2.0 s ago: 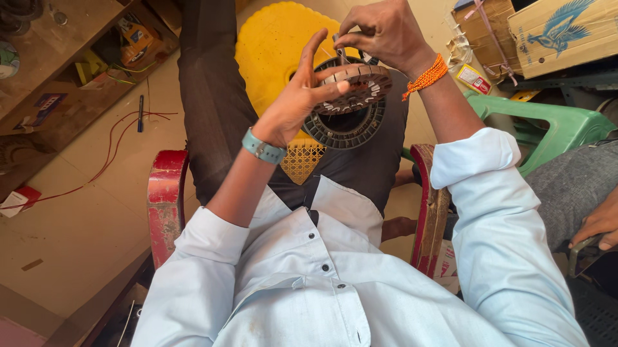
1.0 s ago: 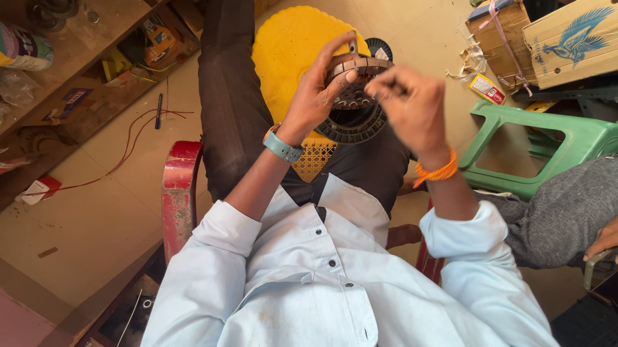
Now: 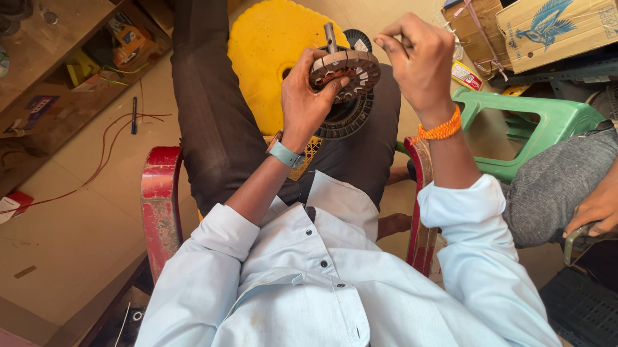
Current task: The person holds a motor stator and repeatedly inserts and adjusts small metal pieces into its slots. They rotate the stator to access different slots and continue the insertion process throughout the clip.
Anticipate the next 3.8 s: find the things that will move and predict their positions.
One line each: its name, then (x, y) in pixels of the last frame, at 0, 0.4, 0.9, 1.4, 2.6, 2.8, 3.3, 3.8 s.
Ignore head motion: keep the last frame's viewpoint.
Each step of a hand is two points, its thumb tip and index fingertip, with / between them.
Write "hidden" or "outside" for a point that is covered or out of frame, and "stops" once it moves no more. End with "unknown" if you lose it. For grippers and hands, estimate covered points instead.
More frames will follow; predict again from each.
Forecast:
round slotted motor stator with shaft: (346, 73) (345, 74) (347, 86) (340, 90) (343, 85) stops
thin winding wire with small guide tube: (379, 40) (337, 36) (329, 25) (366, 71) (413, 94) (416, 79) (378, 147) (412, 69)
left hand: (345, 79)/(328, 61) (347, 78)/(312, 23) (353, 85)/(321, 25) (345, 92)/(307, 39) (345, 94)/(334, 78) (344, 92)/(333, 77) (348, 94)/(335, 74) (338, 94)/(332, 74)
right hand: (379, 36)/(389, 37) (339, 35)/(342, 26) (326, 25)/(334, 17) (369, 69)/(373, 68) (415, 95)/(418, 95) (420, 83)/(424, 84) (386, 147)/(383, 145) (413, 67)/(417, 68)

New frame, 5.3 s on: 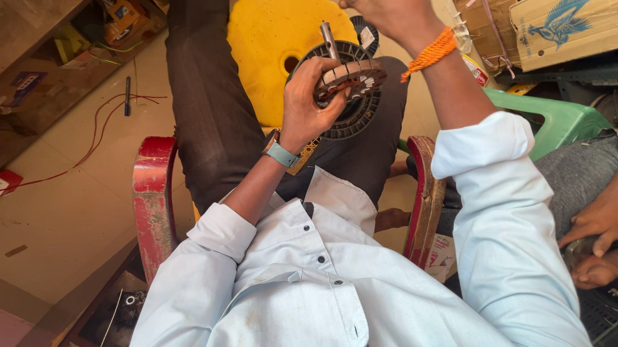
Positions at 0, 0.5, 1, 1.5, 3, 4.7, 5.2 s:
round slotted motor stator with shaft: (351, 80) (348, 81) (349, 80) (351, 83) (347, 79) (325, 39) (318, 30)
thin winding wire with small guide tube: hidden (328, 2) (389, 77) (363, 143) (344, 2) hidden hidden
left hand: (344, 90)/(336, 68) (341, 86)/(312, 17) (338, 85)/(337, 51) (354, 94)/(342, 61) (342, 85)/(315, 23) (334, 55)/(325, 41) (332, 38)/(324, 23)

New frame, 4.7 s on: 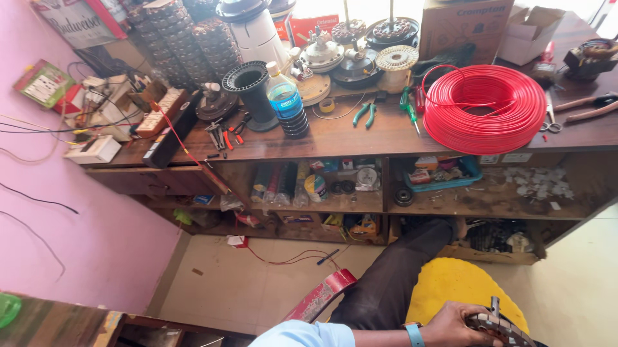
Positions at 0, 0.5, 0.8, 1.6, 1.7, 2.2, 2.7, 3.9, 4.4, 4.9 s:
round slotted motor stator with shaft: (500, 329) (496, 320) (502, 323) (493, 345) (493, 343) (488, 335) (491, 337) outside outside outside
left hand: (503, 345)/(500, 331) (507, 333)/(505, 321) (504, 338)/(503, 325) (489, 345)/(490, 331) (487, 343)/(489, 328) (483, 338)/(490, 324) (486, 340)/(491, 326) outside/(490, 326) outside/(499, 335) outside/(497, 334)

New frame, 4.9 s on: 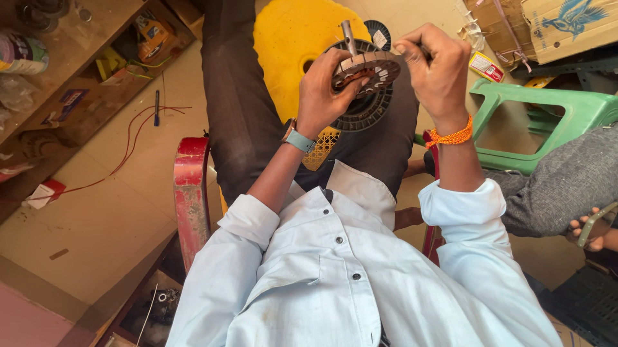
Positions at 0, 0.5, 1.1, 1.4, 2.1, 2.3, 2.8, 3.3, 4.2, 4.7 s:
round slotted motor stator with shaft: (367, 72) (367, 72) (362, 75) (360, 77) (376, 83) (373, 79) (369, 70) (369, 68) (368, 69) (364, 73)
thin winding wire with small guide tube: (397, 47) (364, 22) (348, 7) (386, 45) (388, 110) (413, 70) (395, 42) (399, 73) (366, 16) (360, 23)
left hand: (364, 80)/(350, 61) (366, 80)/(349, 64) (351, 61)/(331, 16) (349, 66)/(331, 14) (377, 92)/(371, 70) (373, 89)/(363, 75) (368, 78)/(356, 64) (367, 77)/(354, 63) (367, 80)/(354, 67) (354, 61)/(346, 21)
right hand: (395, 40)/(405, 48) (361, 23)/(366, 20) (341, 9)/(352, 6) (384, 47)/(393, 46) (389, 110)/(400, 113) (413, 71)/(426, 74) (397, 44)/(407, 45) (396, 75)/(412, 75) (362, 23)/(375, 12) (357, 29)/(372, 21)

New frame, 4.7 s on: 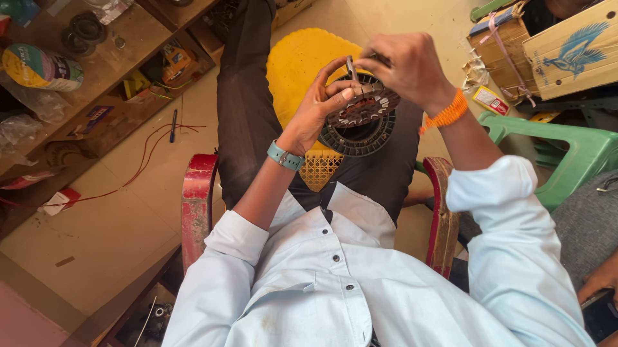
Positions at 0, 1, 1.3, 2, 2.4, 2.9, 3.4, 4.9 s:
thin winding wire with small guide tube: (359, 60) (411, 117) (390, 123) (403, 92) (389, 76) (388, 62) (342, 59) (396, 75)
left hand: (353, 93)/(347, 57) (367, 118)/(359, 102) (367, 111)/(355, 93) (364, 112)/(354, 92) (364, 111)/(354, 92) (363, 110)/(353, 91) (362, 107)/(330, 54) (369, 107)/(355, 92)
right hand: (356, 65)/(370, 58) (417, 117)/(415, 116) (391, 124)/(394, 121) (407, 91)/(413, 92) (395, 77)/(399, 79) (386, 63)/(398, 62) (342, 61)/(348, 51) (397, 71)/(405, 75)

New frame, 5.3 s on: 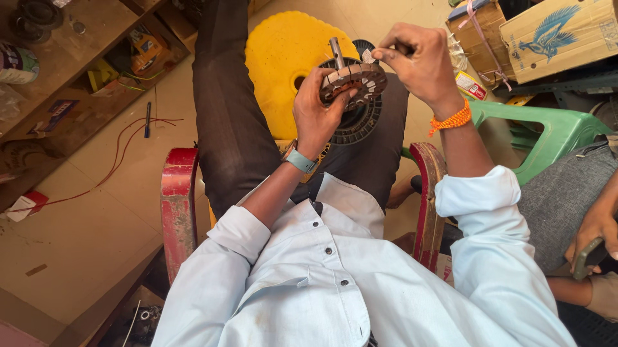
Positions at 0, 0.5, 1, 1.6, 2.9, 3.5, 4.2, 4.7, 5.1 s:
thin winding wire with small guide tube: (376, 52) (375, 42) (357, 35) (331, 30) (397, 102) (378, 39) (337, 32) (366, 97) (348, 118)
left hand: (355, 90)/(337, 76) (353, 89)/(335, 74) (352, 91)/(335, 77) (345, 73)/(317, 36) (355, 90)/(340, 71) (354, 90)/(336, 71) (346, 70)/(316, 31) (345, 71)/(341, 46) (346, 71)/(353, 66)
right hand: (375, 52)/(386, 52) (376, 44)/(386, 42) (353, 38)/(362, 31) (332, 32)/(338, 27) (402, 103)/(400, 100) (375, 40)/(388, 41) (338, 34)/(345, 31) (365, 97)/(373, 96) (351, 123)/(356, 121)

